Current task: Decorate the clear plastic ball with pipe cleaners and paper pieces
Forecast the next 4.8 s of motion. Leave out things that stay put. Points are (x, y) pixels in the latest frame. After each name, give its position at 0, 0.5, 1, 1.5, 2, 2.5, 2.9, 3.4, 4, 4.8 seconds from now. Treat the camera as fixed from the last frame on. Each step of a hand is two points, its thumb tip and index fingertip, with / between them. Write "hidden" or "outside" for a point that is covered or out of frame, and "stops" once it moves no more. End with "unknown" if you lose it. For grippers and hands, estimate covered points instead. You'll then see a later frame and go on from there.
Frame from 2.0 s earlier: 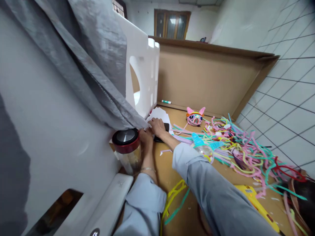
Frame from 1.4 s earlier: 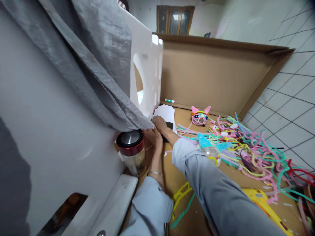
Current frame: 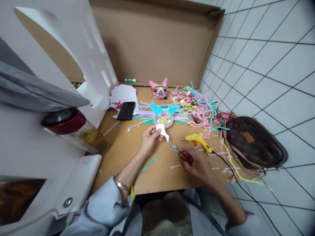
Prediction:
small white paper piece: (162, 131) (161, 152) (161, 133) (166, 135) (168, 135) (165, 135) stops
red-handled scissors: (183, 155) (180, 140) (172, 137) (175, 136) (171, 139) (173, 137) (175, 135) (178, 133) (176, 135) (176, 135)
left hand: (163, 129)/(161, 128) (163, 153)/(161, 150) (164, 132)/(160, 132) (162, 130)/(165, 137) (169, 139)/(168, 136) (167, 135)/(165, 135) (166, 138)/(164, 127) (165, 135)/(165, 135) (166, 135)/(161, 132) (167, 135)/(162, 132)
right hand: (183, 159)/(178, 151) (173, 143)/(173, 130) (163, 136)/(169, 130) (166, 136)/(169, 130) (166, 138)/(167, 131) (165, 137)/(169, 129) (168, 135)/(171, 128) (169, 133)/(174, 124) (166, 137)/(170, 126) (166, 137)/(170, 127)

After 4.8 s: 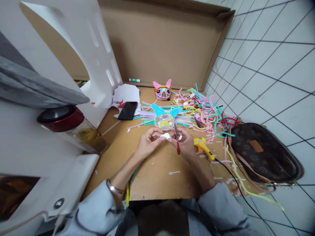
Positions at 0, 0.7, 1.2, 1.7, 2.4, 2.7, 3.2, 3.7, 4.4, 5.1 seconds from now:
small white paper piece: (166, 136) (166, 137) (170, 138) (170, 140) (168, 140) (167, 140) (168, 142) (168, 137) (146, 122) (159, 129)
red-handled scissors: (177, 139) (178, 139) (180, 137) (179, 138) (177, 140) (177, 141) (177, 142) (178, 141) (170, 147) (169, 146)
left hand: (167, 138)/(162, 134) (161, 133)/(162, 133) (167, 140)/(168, 139) (170, 144)/(171, 141) (169, 142)/(166, 141) (170, 143)/(165, 142) (169, 141)/(165, 141) (170, 140)/(167, 140) (148, 122)/(147, 128) (162, 130)/(159, 134)
right hand: (166, 140)/(171, 130) (167, 139)/(173, 132) (170, 136)/(174, 131) (168, 141)/(173, 133) (167, 143)/(170, 134) (166, 148)/(170, 135) (167, 146)/(170, 137) (168, 142)/(172, 133) (162, 148)/(165, 139) (159, 145)/(161, 142)

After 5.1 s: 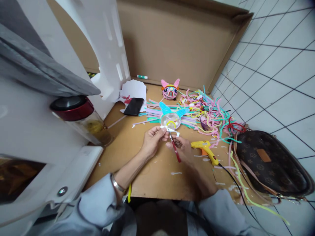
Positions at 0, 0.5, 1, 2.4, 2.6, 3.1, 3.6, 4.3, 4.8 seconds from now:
small white paper piece: (165, 128) (166, 129) (166, 129) (162, 127) (162, 127) (166, 133) (167, 133) (166, 138) (157, 133)
left hand: (169, 129)/(165, 133) (169, 130)/(167, 133) (169, 130)/(167, 134) (164, 129)/(160, 134) (164, 130)/(160, 134) (170, 137)/(165, 139) (168, 138)/(164, 139) (164, 144)/(163, 145) (160, 137)/(156, 137)
right hand: (164, 144)/(166, 142) (165, 144)/(165, 141) (165, 146)/(169, 147) (167, 147)/(168, 149) (166, 148)/(168, 150) (166, 147)/(167, 149) (166, 148)/(170, 151) (166, 153)/(170, 153) (164, 157)/(168, 147)

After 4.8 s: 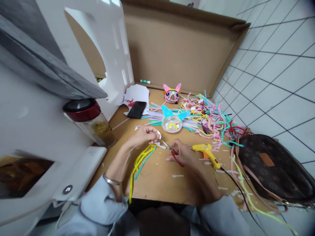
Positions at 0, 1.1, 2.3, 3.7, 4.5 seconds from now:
small white paper piece: (159, 135) (171, 134) (170, 132) (171, 134) (172, 134)
red-handled scissors: (173, 153) (165, 158) stops
left hand: (162, 138)/(158, 139) (173, 136)/(170, 136) (170, 133)/(170, 135) (174, 137)/(171, 138) (170, 132)/(169, 137)
right hand: (165, 160)/(169, 149) (176, 139)/(177, 146) (171, 130)/(172, 137) (175, 134)/(173, 140) (174, 134)/(174, 141)

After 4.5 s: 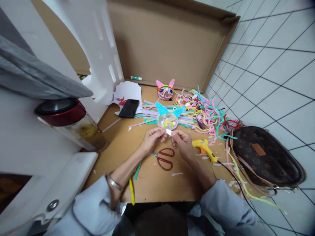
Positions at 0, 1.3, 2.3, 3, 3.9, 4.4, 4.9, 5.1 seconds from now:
small white paper piece: (169, 132) (166, 133) (168, 131) (170, 133) (176, 125) (165, 119) stops
left hand: (166, 130)/(166, 135) (167, 129)/(165, 138) (170, 132)/(169, 134) (172, 133)/(170, 139) (160, 116)/(157, 118) unknown
right hand: (171, 132)/(171, 139) (171, 135)/(168, 134) (174, 132)/(174, 133) (171, 134)/(172, 136) (175, 124)/(176, 125) (167, 118)/(167, 119) (168, 120)/(168, 121) (168, 120)/(169, 120)

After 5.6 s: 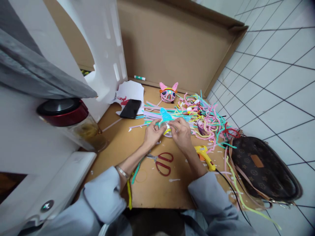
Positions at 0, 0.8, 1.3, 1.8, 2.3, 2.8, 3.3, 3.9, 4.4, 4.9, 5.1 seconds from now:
left hand: (166, 126)/(162, 121) (164, 126)/(162, 121) (164, 127)/(161, 126) (166, 129)/(163, 130) (163, 129)/(162, 130) (165, 128)/(162, 130) (165, 129)/(162, 131) (164, 129)/(162, 131) (163, 127)/(160, 124) (163, 126)/(161, 121) (165, 129)/(162, 121)

